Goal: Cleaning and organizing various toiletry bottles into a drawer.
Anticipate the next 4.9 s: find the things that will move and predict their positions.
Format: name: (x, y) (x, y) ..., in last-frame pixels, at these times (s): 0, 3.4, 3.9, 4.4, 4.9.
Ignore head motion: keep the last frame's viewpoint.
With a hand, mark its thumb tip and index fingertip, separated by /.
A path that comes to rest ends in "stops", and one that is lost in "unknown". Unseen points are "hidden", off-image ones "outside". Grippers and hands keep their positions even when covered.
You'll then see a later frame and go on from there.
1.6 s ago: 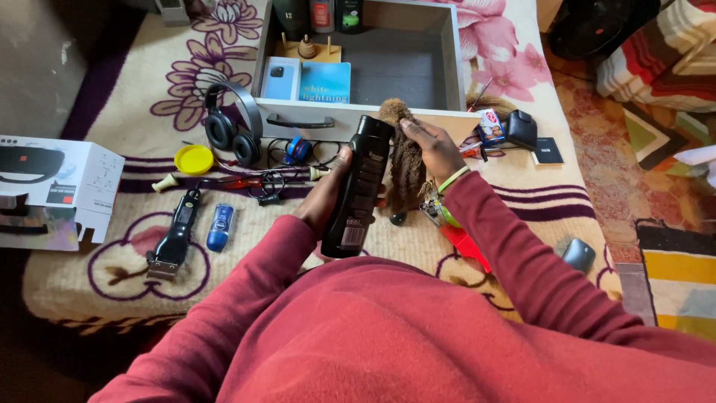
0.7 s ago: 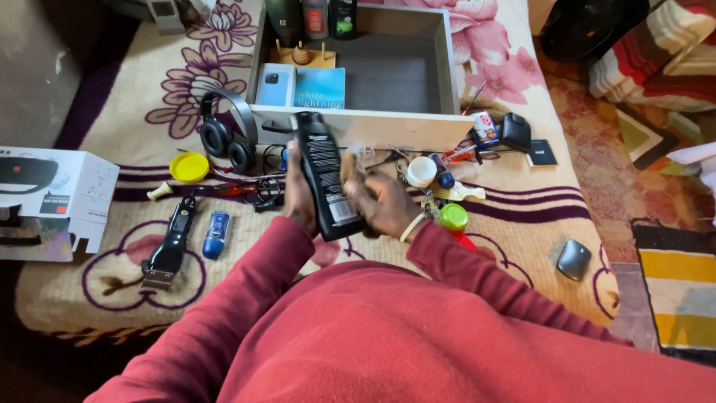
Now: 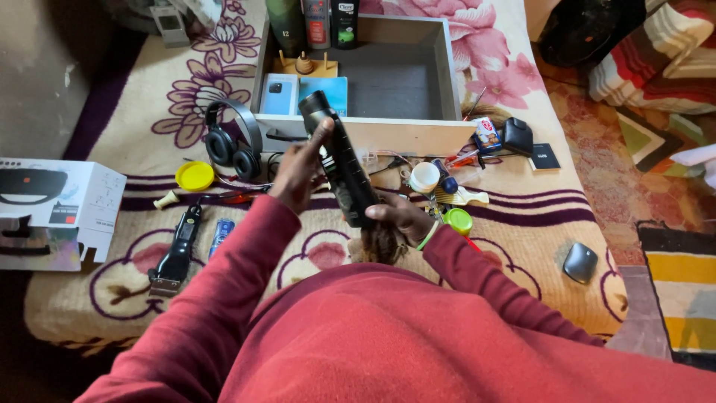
black body wash bottle: (341, 162) hidden (373, 21) stops
brown cleaning cloth: (383, 238) (376, 245) (362, 217) (351, 205) (372, 215)
right hand: (368, 213)/(349, 198) (379, 221)/(385, 235) (372, 207)/(357, 200) (383, 176)/(380, 175) (400, 208)/(409, 188)

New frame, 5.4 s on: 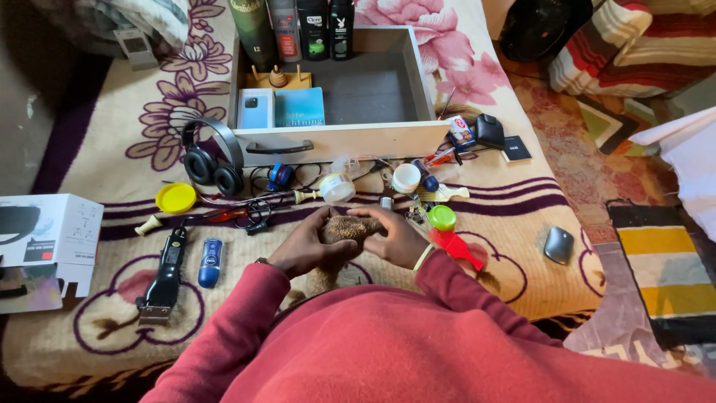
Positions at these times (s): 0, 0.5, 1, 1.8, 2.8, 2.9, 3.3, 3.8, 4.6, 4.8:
brown cleaning cloth: (340, 238) (340, 243) (352, 256) (347, 241) (379, 243) (376, 241) (381, 214) (360, 227) (372, 230) (367, 229)
blue roll-on deodorant: (210, 262) (210, 262) (210, 262) (212, 249) (275, 208) (285, 201) (355, 207) (367, 188) (343, 201) (349, 201)
left hand: (353, 245)/(347, 217) (339, 228)/(331, 215) (334, 236)/(324, 235) (221, 250)/(214, 253) (255, 204)/(266, 203) (269, 188)/(290, 186) (351, 199)/(362, 193) (363, 204)/(361, 191) (357, 216)/(346, 192) (345, 199)/(345, 199)
right hand: (367, 240)/(356, 211) (349, 241)/(349, 232) (346, 241)/(346, 235) (357, 218)/(352, 213) (402, 200)/(395, 194) (398, 198)/(392, 190) (385, 187)/(386, 172) (380, 177)/(370, 170) (364, 171)/(354, 178) (367, 173)/(362, 183)

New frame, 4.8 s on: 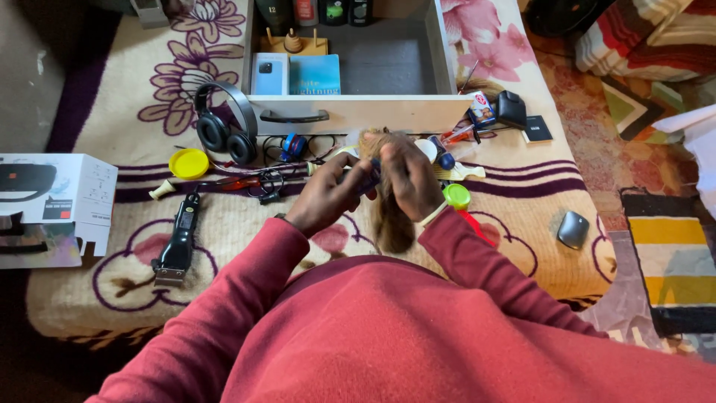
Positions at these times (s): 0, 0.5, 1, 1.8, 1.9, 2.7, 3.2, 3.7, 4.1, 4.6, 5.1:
brown cleaning cloth: (388, 201) (395, 200) (374, 174) (360, 184) (360, 178) (354, 161) (340, 171) (335, 178) (340, 177) (344, 161) (331, 150)
blue roll-on deodorant: (370, 172) (372, 159) (348, 139) (346, 157) (342, 153) (335, 136) (325, 143) (323, 142) (311, 143) (315, 145) (320, 155)
left hand: (368, 170)/(366, 171) (368, 168)/(365, 164) (333, 145)/(350, 143) (337, 157)/(348, 154) (332, 156)/(344, 158) (327, 149)/(341, 143) (304, 145)/(333, 145) (303, 147)/(340, 151) (296, 143)/(331, 138) (295, 141)/(327, 137) (304, 145)/(313, 147)
right hand: (392, 143)/(385, 154) (400, 119)/(387, 135) (380, 148)/(371, 131) (378, 104)/(354, 115) (378, 113)/(356, 116) (344, 160)/(347, 134) (335, 184)/(323, 155) (327, 190)/(312, 161) (336, 178)/(335, 157) (340, 165)/(341, 145) (331, 160)/(325, 125)

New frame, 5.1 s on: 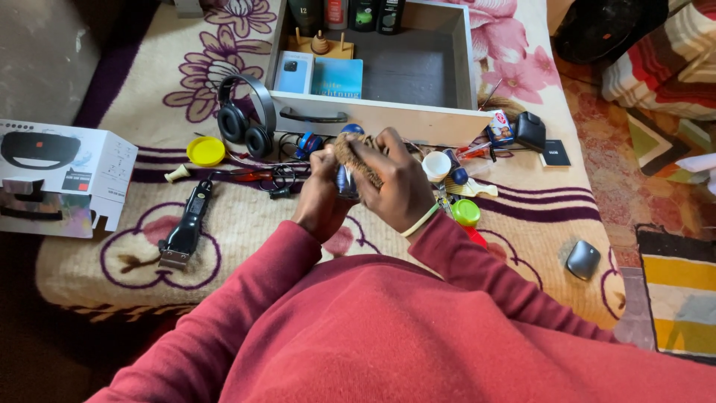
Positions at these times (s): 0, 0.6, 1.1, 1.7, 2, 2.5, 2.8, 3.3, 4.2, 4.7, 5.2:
brown cleaning cloth: (358, 160) (350, 163) (368, 182) (379, 184) (377, 193) (352, 198) (360, 162) (345, 188) (366, 196) (351, 195) (368, 196)
blue roll-on deodorant: (348, 166) (336, 163) (336, 156) (352, 163) (349, 161) (346, 155) (350, 181) (340, 152) (329, 146) (349, 152) (332, 157)
left hand: (330, 151)/(338, 153) (324, 151)/(349, 145) (313, 145)/(347, 139) (341, 154)/(340, 140) (328, 153)/(334, 138) (327, 152)/(331, 134) (334, 160)/(346, 136) (322, 153)/(342, 142) (298, 132)/(346, 136) (326, 141)/(362, 150) (313, 137)/(349, 138)
right hand: (356, 170)/(354, 135) (343, 176)/(338, 141) (357, 180)/(355, 161) (374, 160)/(370, 158) (370, 162)/(366, 161) (351, 209)/(334, 180) (353, 174)/(347, 137) (345, 210)/(325, 182) (355, 189)/(360, 181) (352, 192)/(344, 172) (360, 187)/(361, 179)

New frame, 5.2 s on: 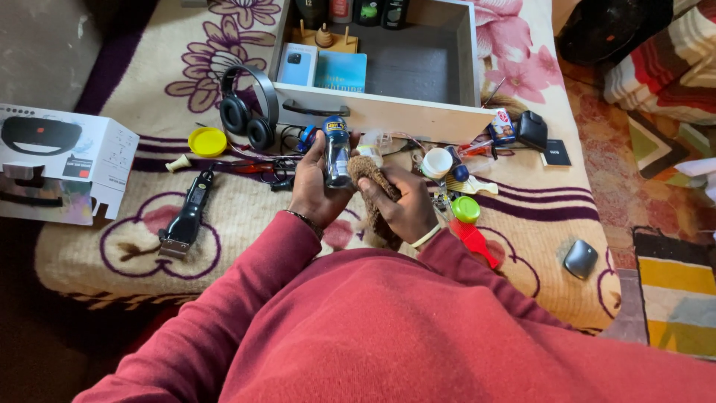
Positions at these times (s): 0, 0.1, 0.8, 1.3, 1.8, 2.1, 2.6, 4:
brown cleaning cloth: (373, 193) (372, 196) (371, 186) (373, 198) (388, 197) (371, 175) (389, 148) (394, 183)
blue roll-on deodorant: (337, 152) (338, 153) (345, 157) (339, 150) (361, 158) (360, 151) (372, 176) (369, 160)
left hand: (318, 132)/(354, 134) (318, 132)/(355, 132) (335, 146)/(360, 147) (332, 136)/(328, 131) (344, 150)/(351, 127) (350, 154)/(349, 124) (373, 169)/(369, 136) (354, 155)/(361, 143)
right hand: (364, 183)/(366, 175) (365, 186)/(364, 178) (381, 208)/(359, 180) (370, 189)/(360, 182) (376, 162)/(375, 163) (367, 178)/(365, 148) (386, 150)/(380, 125) (394, 143)/(383, 143)

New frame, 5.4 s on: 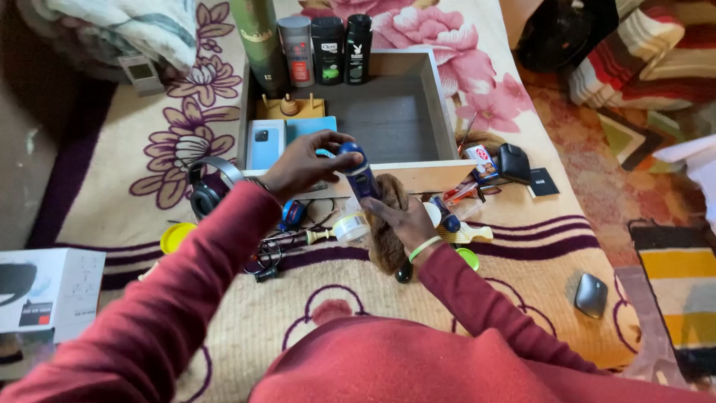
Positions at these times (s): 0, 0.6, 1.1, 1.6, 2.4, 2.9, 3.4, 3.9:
brown cleaning cloth: (387, 227) (364, 178) (380, 209) (380, 213) (380, 224) (360, 233) (352, 240) (367, 262)
blue roll-on deodorant: (359, 174) (311, 55) (304, 61) (298, 67) (291, 68) (289, 60) stops
left hand: (356, 155)/(352, 147) (310, 53)/(310, 47) unknown
right hand: (369, 202)/(371, 188) (355, 161)/(357, 166) (370, 193)/(376, 194) (370, 194)/(382, 200) (370, 204)/(388, 208) (367, 222)/(366, 215) (358, 244)/(357, 228) (385, 225)/(378, 219)

